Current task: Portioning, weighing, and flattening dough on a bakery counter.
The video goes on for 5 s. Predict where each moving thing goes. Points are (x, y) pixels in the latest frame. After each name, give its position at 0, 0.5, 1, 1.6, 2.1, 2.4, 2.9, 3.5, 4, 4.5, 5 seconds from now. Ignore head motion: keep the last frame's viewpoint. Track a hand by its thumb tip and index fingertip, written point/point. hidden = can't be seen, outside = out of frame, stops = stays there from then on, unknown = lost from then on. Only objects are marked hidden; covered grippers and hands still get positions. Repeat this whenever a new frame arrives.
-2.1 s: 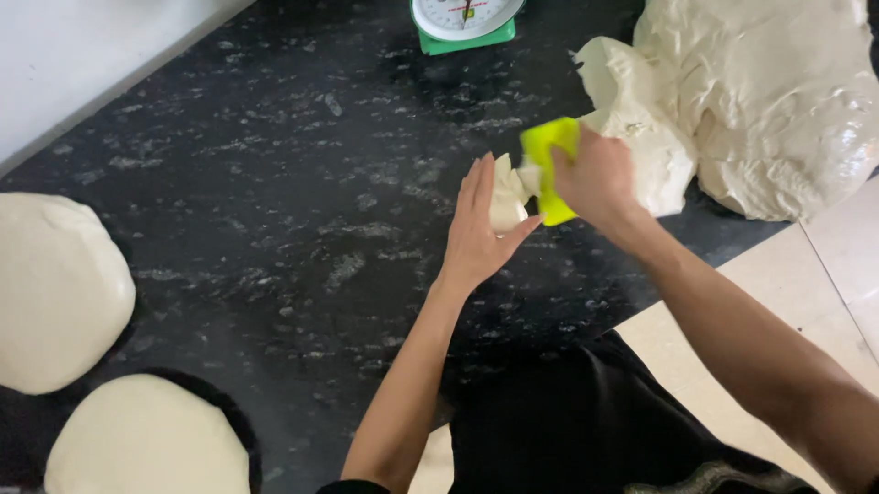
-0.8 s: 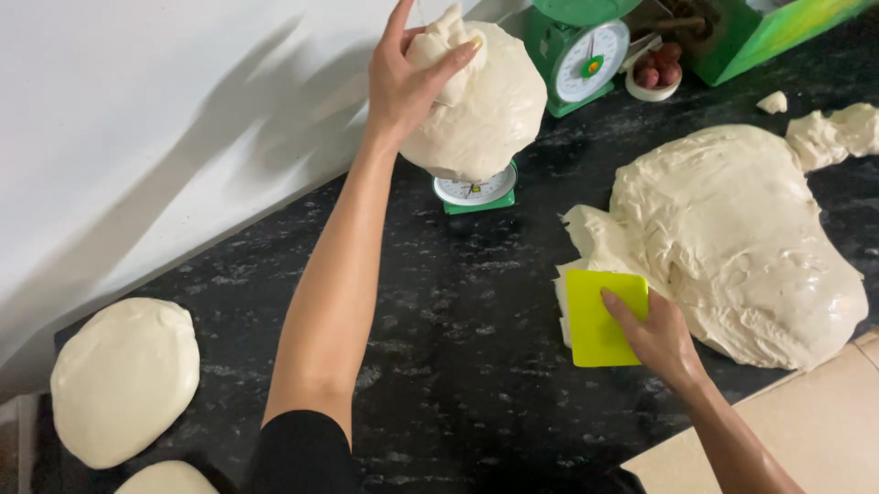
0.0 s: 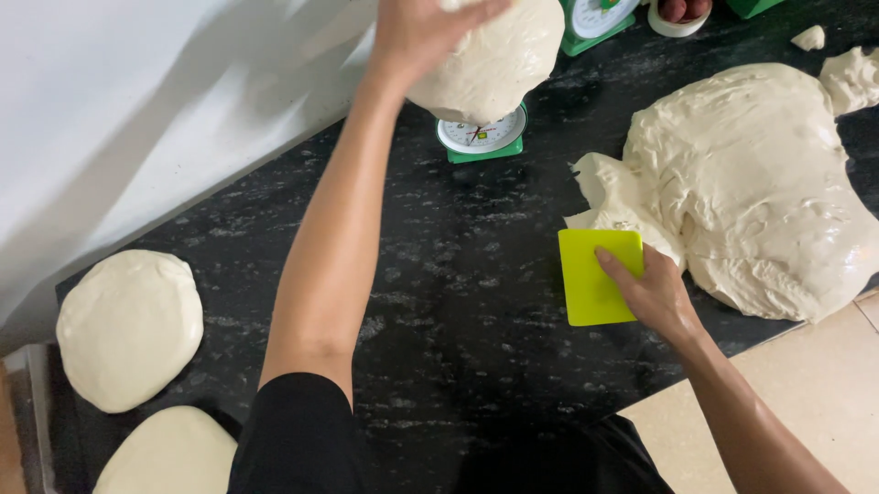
yellow-green dough scraper: (600, 277) (650, 226) (590, 197) stops
small dough scrap: (459, 11) (403, 290) (403, 290) (403, 290) hidden hidden hidden hidden hidden hidden hidden
large round dough portion: (489, 55) (489, 55) outside outside (381, 260) (395, 312) (399, 317) (393, 330) (436, 295) (418, 319) (402, 282)
left hand: (510, 7)/outside (421, 305)/(377, 239) outside outside (351, 287)/(289, 268) (350, 310)/(319, 304) (344, 291)/(356, 298) (362, 303)/(379, 324) (398, 256)/(391, 269) (354, 298)/(346, 283) (352, 268)/(384, 272)
right hand: (601, 258)/(616, 269) (655, 207)/(701, 181) outside outside (422, 246)/(437, 208) (418, 260)/(429, 231) (393, 248)/(421, 271) (400, 276)/(419, 289) (427, 231)/(436, 233) (475, 259)/(482, 245) (450, 250)/(454, 229)

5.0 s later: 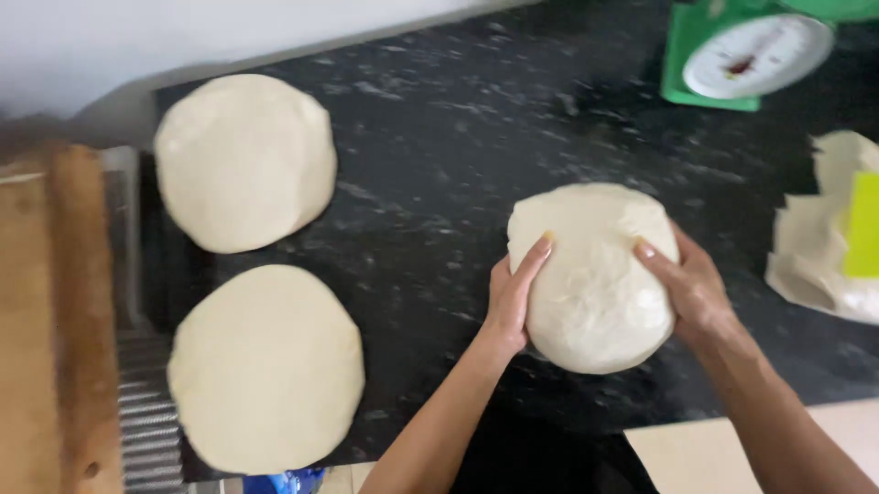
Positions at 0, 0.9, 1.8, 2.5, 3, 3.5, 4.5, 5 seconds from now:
large round dough portion: (593, 277) (431, 101) (437, 96) (439, 96) (444, 99) (460, 96) (423, 98) (448, 94)
left hand: (544, 245)/(553, 248) (422, 8)/outside (484, 12)/outside (529, 55)/outside (497, 129)/(460, 68) (418, 149)/(387, 120) (399, 49)/(373, 45) (414, 40)/(389, 23)
right hand: (642, 251)/(642, 222) (400, 91)/(381, 42) (429, 71)/(412, 16) (475, 80)/(460, 36) (461, 142)/(443, 84) (377, 114)/(367, 78) (400, 70)/(381, 41) (419, 41)/(382, 7)

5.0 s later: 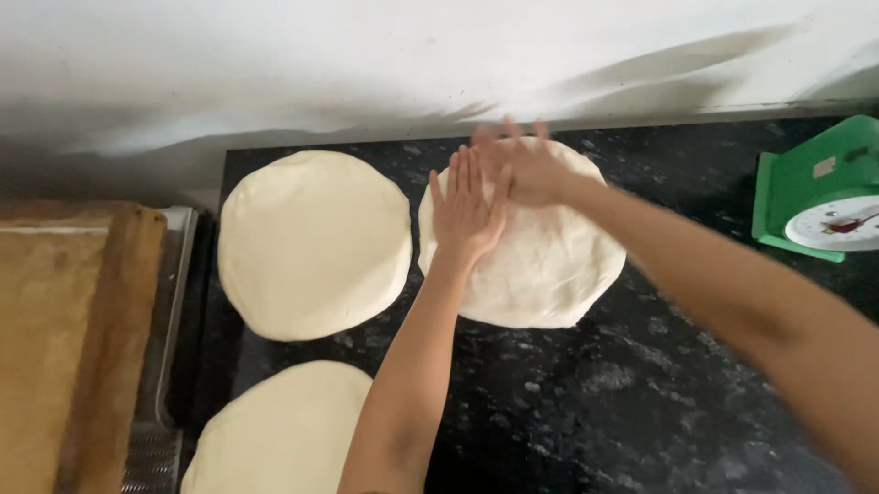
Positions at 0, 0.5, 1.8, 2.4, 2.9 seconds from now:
large round dough portion: (523, 233) (517, 235) (549, 250) (558, 246) (525, 232)
left hand: (504, 184)/(476, 156) (563, 210)/(526, 162) (527, 273)/(488, 232) (520, 226)/(486, 187) (513, 184)/(487, 142)
right hand: (499, 173)/(471, 140) (527, 190)/(513, 152) (526, 282)/(524, 236) (507, 264)/(502, 213) (502, 227)/(510, 185)

